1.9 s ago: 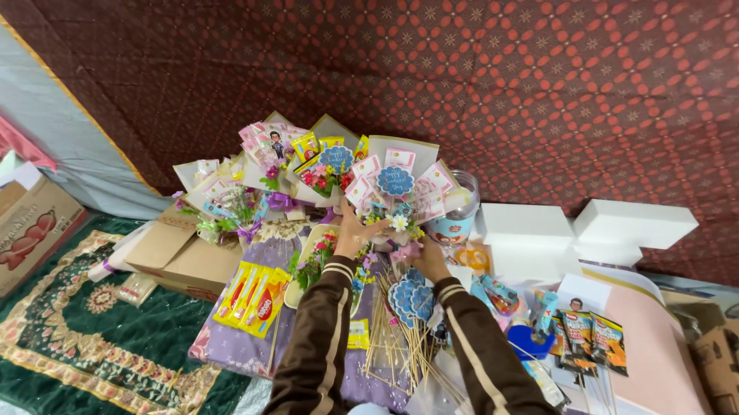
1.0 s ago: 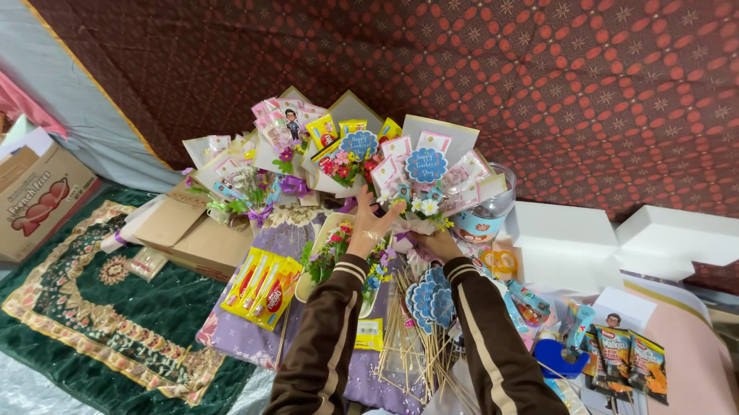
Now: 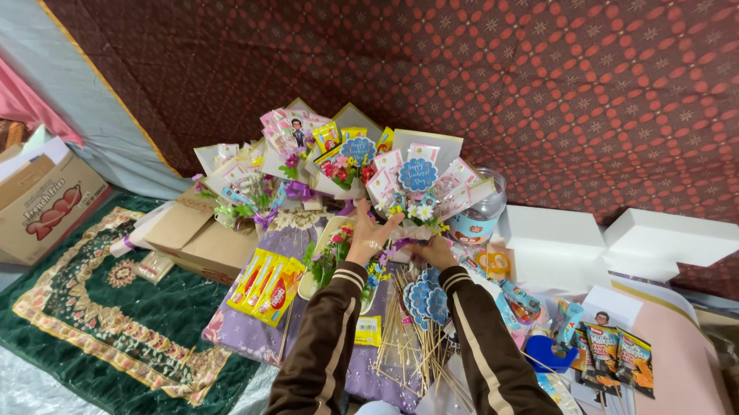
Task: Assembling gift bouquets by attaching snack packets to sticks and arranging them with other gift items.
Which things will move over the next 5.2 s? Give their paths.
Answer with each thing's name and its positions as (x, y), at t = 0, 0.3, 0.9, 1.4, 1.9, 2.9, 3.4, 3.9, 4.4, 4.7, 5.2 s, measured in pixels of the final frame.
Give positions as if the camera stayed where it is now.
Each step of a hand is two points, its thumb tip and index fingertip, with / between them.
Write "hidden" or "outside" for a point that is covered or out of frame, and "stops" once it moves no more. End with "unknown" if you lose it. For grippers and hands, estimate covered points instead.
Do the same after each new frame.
pink banknote on a stick: hidden hidden (494, 342) (494, 342) (498, 356) (506, 387) (536, 316) (517, 306) (511, 306) (552, 295) (600, 328)
left hand: (404, 215)/(361, 201) (394, 212)/(349, 198) (462, 314)/(457, 299) (485, 359)/(478, 319) (475, 300)/(487, 298) (543, 360)/(539, 350) (414, 287)/(391, 277) (421, 293)/(407, 286) (429, 289)/(402, 281) (431, 290)/(412, 270) (532, 369)/(520, 330)
right hand: (395, 249)/(406, 261) (422, 260)/(431, 235) (590, 335)/(583, 350) (602, 386)/(602, 384) (592, 376)/(592, 373) (546, 372)/(541, 360) (555, 339)/(556, 338) (526, 346)/(523, 344) (510, 352)/(518, 363) (539, 347)/(539, 354) (558, 344)/(570, 357)

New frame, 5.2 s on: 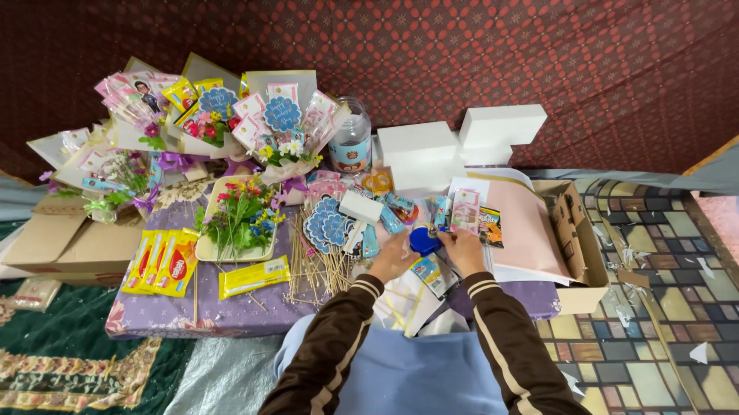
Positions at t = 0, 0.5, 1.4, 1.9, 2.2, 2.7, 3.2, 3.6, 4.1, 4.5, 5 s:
yellow, blue and black snack packet: (434, 274) (434, 274) (434, 274) (428, 278) (430, 278) (419, 269) (395, 247) (392, 241) (388, 242) stops
left hand: (420, 258)/(408, 232) (417, 303)/(405, 272) (395, 271)/(390, 264) (416, 281)/(407, 264) (424, 284)/(411, 261) (423, 279)/(413, 259) (391, 239)/(387, 242) (387, 244)/(378, 237) (380, 236)/(380, 232) (384, 240)/(377, 227) (383, 244)/(373, 231)
right hand: (436, 232)/(450, 241) (438, 240)/(447, 247) (436, 247)/(443, 251) (439, 272)/(439, 273) (472, 243)/(479, 249) (469, 232)/(473, 239) (402, 245)/(413, 245) (399, 232)/(403, 233) (399, 242)/(399, 216) (389, 235)/(393, 221) (408, 219)/(408, 219)

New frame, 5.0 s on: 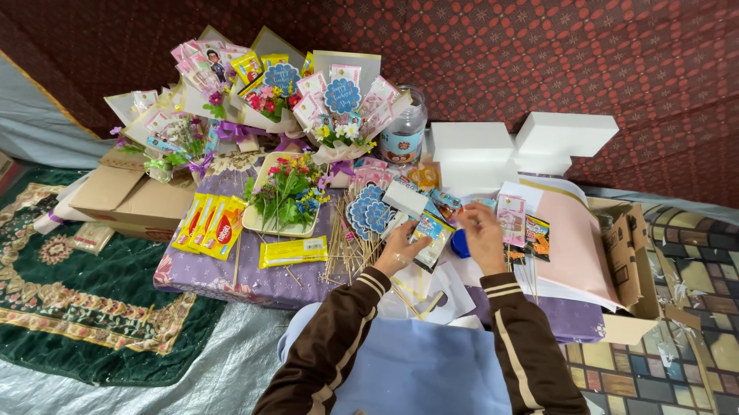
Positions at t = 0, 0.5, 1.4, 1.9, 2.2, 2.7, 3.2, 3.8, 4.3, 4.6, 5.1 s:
yellow, blue and black snack packet: (430, 240) (413, 219) (376, 204) (369, 203) (370, 203) (374, 197) (408, 199) (423, 200) (421, 199) (421, 196) (426, 199)
wooden skewer: hidden hidden hidden (400, 300) (390, 290) (446, 248) (466, 243) (488, 258) (453, 257) (439, 258) (442, 260)
left hand: (428, 239)/(418, 225) (412, 225)/(398, 208) (384, 216)/(364, 200) (378, 215)/(355, 200) (380, 215)/(358, 199) (375, 205)/(362, 192) (411, 203)/(397, 188) (421, 201)/(415, 186) (420, 207)/(408, 192) (427, 208)/(410, 192) (432, 209)/(420, 193)
right hand: (458, 217)/(458, 218) (467, 275)/(461, 269) (397, 269)/(401, 270) (383, 287)/(394, 288) (380, 292)/(389, 290) (436, 257)/(422, 245) (453, 248)/(449, 229) (474, 259)/(462, 249) (456, 262)/(443, 253) (442, 262)/(431, 252) (440, 259)/(432, 250)

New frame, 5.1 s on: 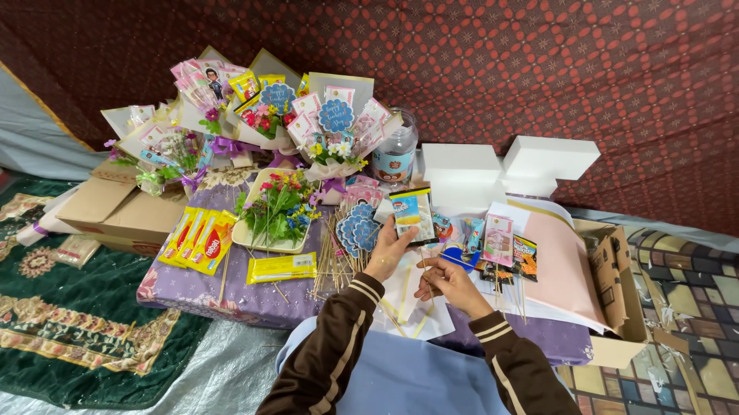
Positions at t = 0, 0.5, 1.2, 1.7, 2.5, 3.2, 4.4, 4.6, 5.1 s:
yellow, blue and black snack packet: (412, 216) (420, 221) (420, 229) (417, 228) (429, 240) (423, 237) (426, 237) stops
wooden skewer: (427, 277) (427, 281) (408, 284) (407, 286) (405, 289) (408, 291) (401, 285) stops
left hand: (417, 225)/(407, 210) (429, 237)/(415, 220) (437, 244)/(410, 224) (426, 242)/(418, 231) (430, 258)/(429, 239) (425, 259)/(423, 243) (430, 253)/(424, 238) (435, 260)/(428, 244) (433, 261)/(423, 243)
right hand: (425, 275)/(418, 266) (425, 269)/(415, 266) (465, 230)/(461, 233) (476, 250)/(481, 261) (444, 250)/(461, 232) (463, 253)/(455, 254) (467, 251)/(472, 223) (452, 250)/(453, 219) (438, 241)/(446, 217)

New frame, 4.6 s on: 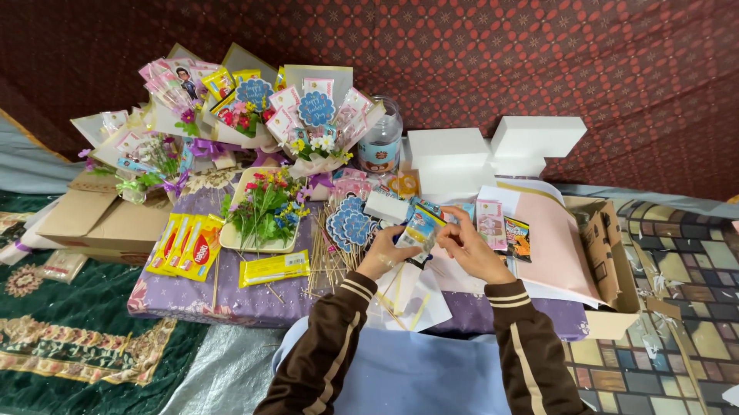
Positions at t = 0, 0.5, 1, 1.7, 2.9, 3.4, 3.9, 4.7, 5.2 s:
yellow, blue and black snack packet: (421, 231) (421, 231) (431, 233) (422, 230) (404, 211) (405, 209) (407, 208) (421, 221) (425, 223)
wooden skewer: (393, 281) (396, 283) (402, 284) (402, 282) (401, 272) (403, 272) (406, 271) (398, 278) (398, 280)
blue tape dispenser: (433, 247) (433, 247) (433, 247) (433, 247) (433, 247) (433, 247) (433, 247) (396, 230) (398, 232)
left hand: (427, 251)/(419, 235) (426, 252)/(414, 234) (437, 257)/(427, 235) (418, 254)/(417, 238) (413, 236)/(407, 225) (413, 232)/(408, 223) (414, 231)/(408, 222) (421, 246)/(412, 229) (424, 253)/(415, 237)
right hand: (443, 240)/(442, 209) (428, 232)/(435, 207) (428, 233)/(456, 198) (435, 247)/(434, 253) (448, 248)/(455, 257) (443, 248)/(449, 251) (444, 249)/(451, 253) (426, 248)/(424, 248) (421, 243)/(425, 247)

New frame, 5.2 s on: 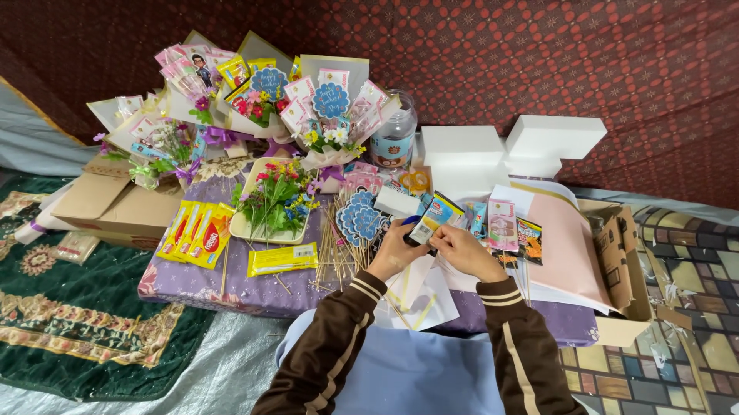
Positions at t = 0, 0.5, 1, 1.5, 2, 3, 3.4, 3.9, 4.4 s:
yellow, blue and black snack packet: (436, 220) (442, 219) (438, 226) (453, 227) (427, 208) (437, 209) (439, 213) (425, 201) (420, 198)
blue tape dispenser: (411, 228) (418, 222) (421, 220) (424, 219) (404, 208) (442, 247) stops
left hand: (435, 251)/(426, 234) (429, 242)/(426, 230) (434, 240)/(431, 228) (435, 246)/(439, 229) (420, 225)/(414, 218) (432, 236)/(430, 232) (434, 239)/(431, 234) (421, 227)/(419, 225) (418, 227)/(416, 226)
right hand: (432, 241)/(435, 245) (435, 236)/(439, 240) (443, 246)/(440, 248) (451, 245)/(448, 250) (463, 224)/(462, 217) (459, 226)/(447, 229) (448, 243)/(447, 250) (458, 244)/(458, 246) (452, 253)/(452, 236)

